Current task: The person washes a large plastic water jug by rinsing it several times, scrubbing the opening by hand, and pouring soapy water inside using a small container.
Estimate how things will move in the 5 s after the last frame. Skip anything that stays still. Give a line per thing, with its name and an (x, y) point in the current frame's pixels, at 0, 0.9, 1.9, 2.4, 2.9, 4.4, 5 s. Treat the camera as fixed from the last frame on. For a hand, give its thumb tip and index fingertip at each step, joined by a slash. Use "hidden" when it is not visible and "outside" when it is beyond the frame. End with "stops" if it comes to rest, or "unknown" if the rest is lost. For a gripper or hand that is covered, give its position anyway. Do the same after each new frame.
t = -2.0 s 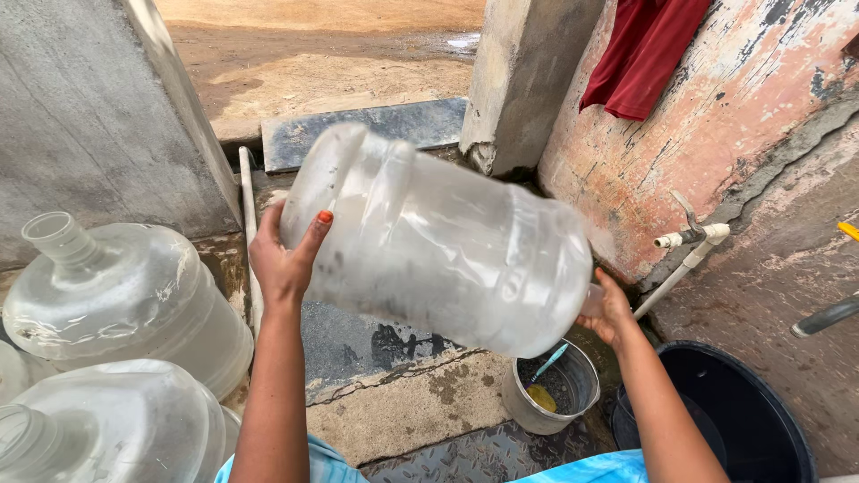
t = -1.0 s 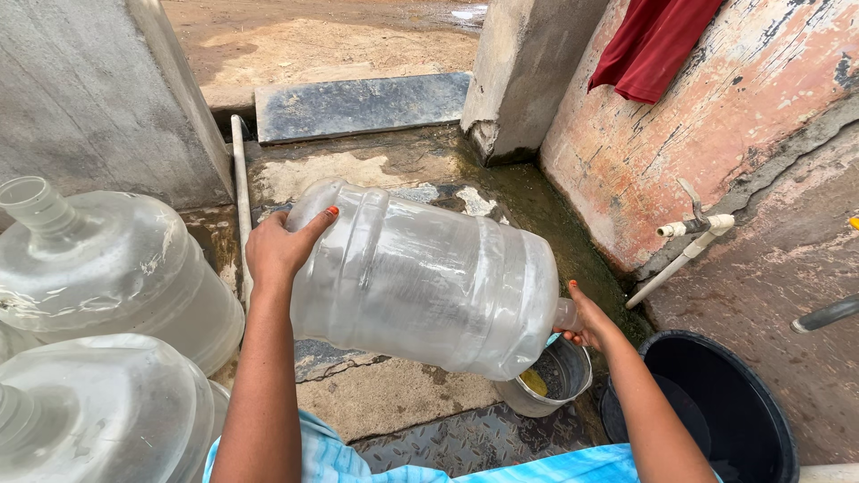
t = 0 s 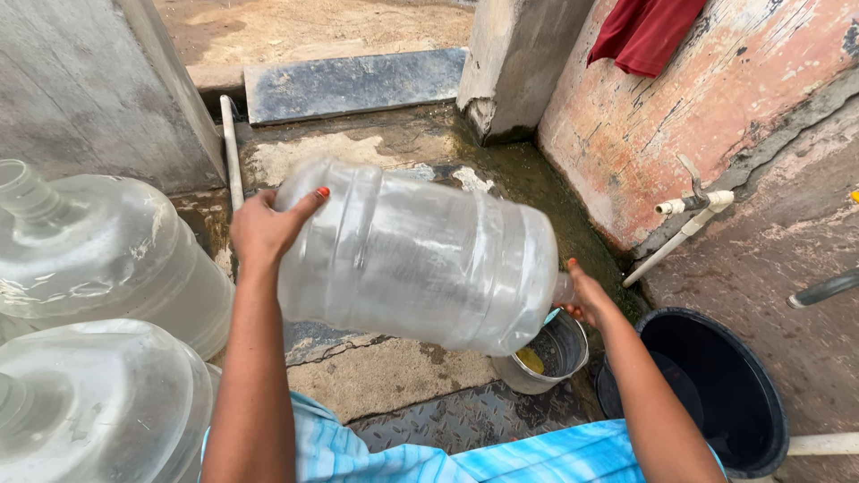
large clear plastic water jug: (419, 259) (434, 252) (415, 261) (421, 266) (413, 269) (398, 277) (398, 233)
left hand: (322, 199)/(281, 200) (334, 212)/(295, 209) (293, 222)/(267, 223) (281, 230)/(238, 229) (288, 227)/(252, 224) (292, 230)/(250, 241) (272, 206)/(239, 194)
right hand: (574, 262)/(555, 287) (599, 247)/(578, 257) (593, 227)/(566, 253) (616, 225)/(581, 250) (584, 238)/(563, 264) (549, 246)/(541, 266) (573, 221)/(555, 229)

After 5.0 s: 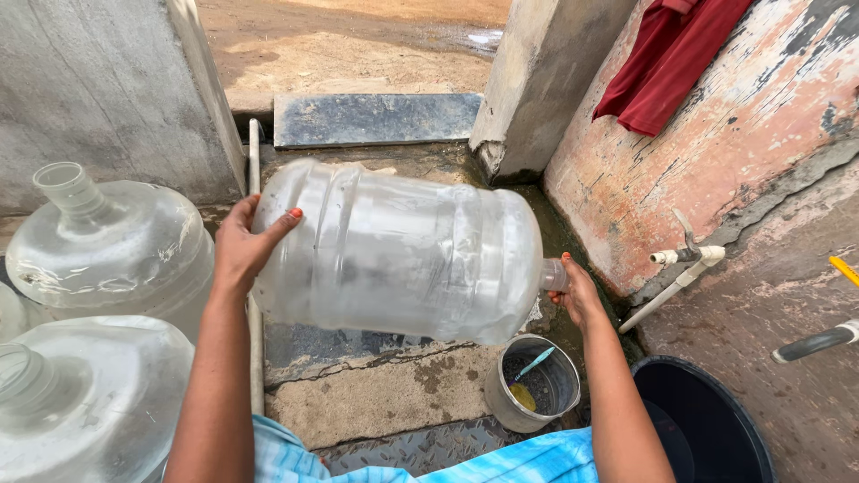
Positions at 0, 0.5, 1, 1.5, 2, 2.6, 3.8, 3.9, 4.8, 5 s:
large clear plastic water jug: (401, 252) (414, 277) (406, 253) (399, 269) (405, 274) (405, 278) (405, 236) (398, 263) (397, 277) (402, 275)
left hand: (291, 215)/(262, 203) (325, 227)/(289, 231) (315, 215)/(278, 201) (314, 218)/(275, 213) (318, 219)/(276, 215) (317, 220)/(275, 220) (291, 200)/(277, 194) (310, 225)/(269, 224) (307, 223)/(268, 237) (314, 222)/(275, 236)
right hand: (567, 257)/(551, 264) (558, 272)/(544, 292) (557, 273)/(536, 293) (549, 279)/(526, 305) (555, 279)/(536, 305) (549, 284)/(534, 309) (556, 270)/(542, 276) (538, 284)/(525, 295) (542, 283)/(529, 299) (551, 276)/(540, 290)

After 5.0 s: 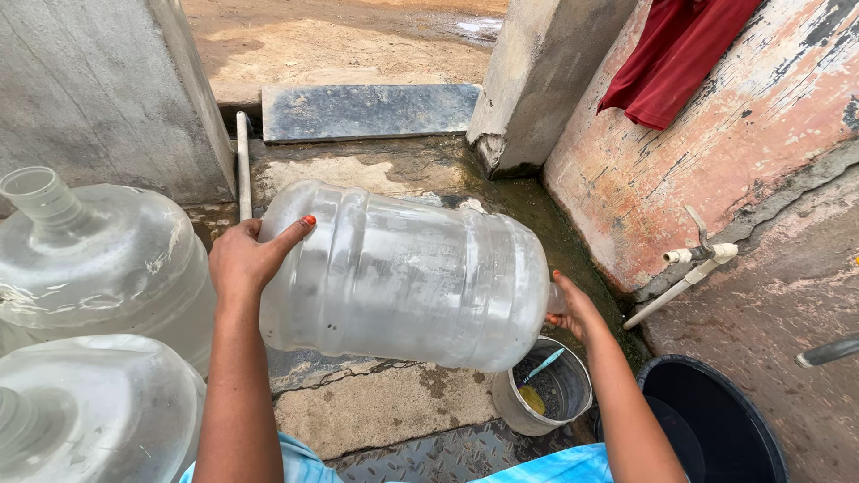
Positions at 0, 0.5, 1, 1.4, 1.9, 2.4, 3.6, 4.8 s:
large clear plastic water jug: (405, 279) (438, 283) (435, 284) (431, 287) (432, 288) (442, 260) (438, 285) (445, 243)
left hand: (312, 228)/(268, 242) (347, 240)/(307, 253) (341, 238)/(304, 255) (338, 237)/(304, 258) (335, 234)/(300, 245) (333, 227)/(304, 226) (345, 237)/(308, 238) (275, 210)/(288, 217)
right hand: (558, 274)/(546, 288) (588, 271)/(575, 287) (585, 274)/(572, 294) (580, 277)/(568, 300) (585, 273)/(577, 292) (597, 278)/(585, 281) (589, 289)/(582, 294) (632, 254)/(602, 257)

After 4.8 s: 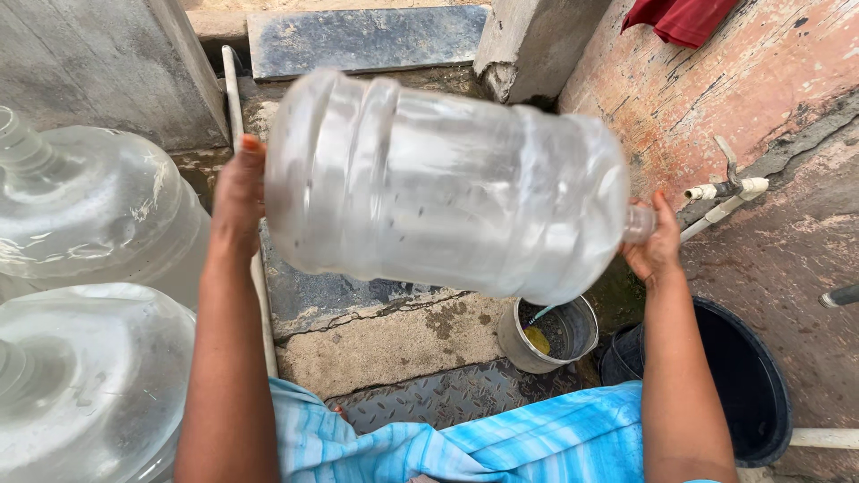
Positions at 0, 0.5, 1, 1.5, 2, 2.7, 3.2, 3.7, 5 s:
large clear plastic water jug: (450, 188) (440, 192) (438, 228) (446, 152) (440, 189) (431, 206) (439, 147) (416, 240) (445, 212)
left hand: (267, 151)/(283, 161) (303, 159)/(288, 152) (337, 182)/(304, 185) (286, 161)/(277, 124) (323, 157)/(287, 145) (323, 164)/(285, 158) (244, 149)/(253, 130) (330, 181)/(278, 184) (344, 177)/(309, 181)
right hand: (647, 198)/(615, 203) (620, 207)/(596, 215) (599, 227)/(582, 258) (642, 197)/(617, 196) (613, 211)/(591, 232) (598, 225)/(587, 234) (631, 201)/(608, 198) (567, 243)/(557, 253) (605, 229)/(589, 241)

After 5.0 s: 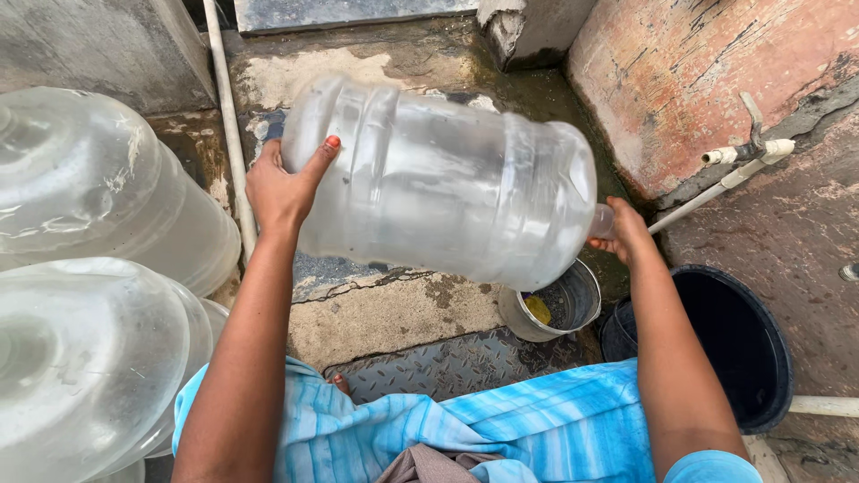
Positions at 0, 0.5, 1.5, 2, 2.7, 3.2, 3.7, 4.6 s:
large clear plastic water jug: (442, 185) (445, 113) (436, 136) (436, 198) (430, 214) stops
left hand: (329, 149)/(294, 153) (191, 112)/(235, 96) (291, 130)/(267, 103) (317, 157)/(280, 161) (317, 167)/(279, 173) (322, 167)/(278, 173) (329, 166)/(283, 170) (329, 165)/(286, 170)
right hand: (612, 201)/(595, 213) (672, 160)/(649, 150) (660, 162)/(621, 166) (621, 188)/(592, 216) (605, 196)/(581, 224) (591, 199)/(572, 223) (591, 203)/(573, 224) (586, 209)/(571, 229)

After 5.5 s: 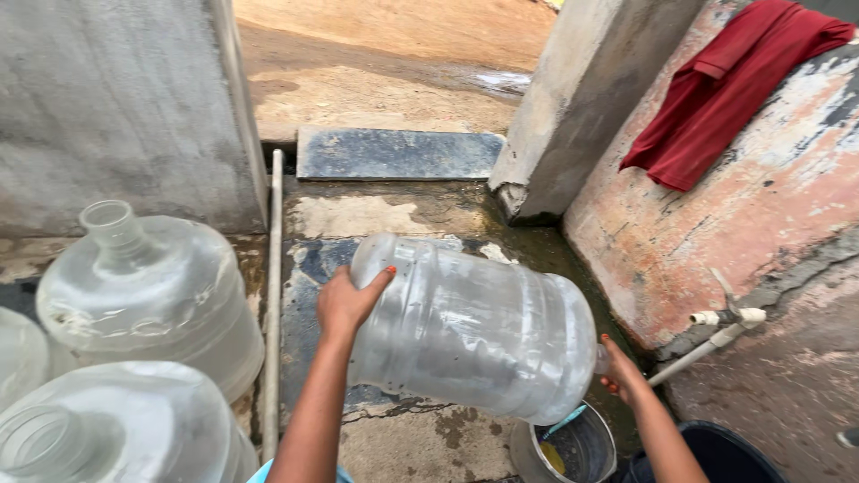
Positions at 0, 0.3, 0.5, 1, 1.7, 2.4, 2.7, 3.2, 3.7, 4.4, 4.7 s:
large clear plastic water jug: (472, 330) (471, 333) (470, 333) (458, 285) (469, 281) (476, 265) (464, 326) (483, 282) (490, 271) (482, 269) (476, 289)
left hand: (391, 275)/(348, 271) (389, 277)/(346, 271) (392, 282)/(342, 277) (352, 264)/(325, 238) (366, 259)/(334, 248) (331, 238)/(337, 244) (383, 269)/(344, 275) (370, 257)/(353, 252) (368, 256)/(369, 238) (342, 251)/(345, 245) (383, 262)/(354, 254)
right hand: (601, 331)/(584, 352) (604, 337)/(587, 357) (606, 334)/(589, 355) (624, 325)/(601, 324) (619, 325)/(605, 325) (646, 322)/(627, 316) (617, 344)/(605, 351) (646, 322)/(628, 327) (651, 331)/(630, 325) (646, 324)/(624, 318) (643, 324)/(620, 324)

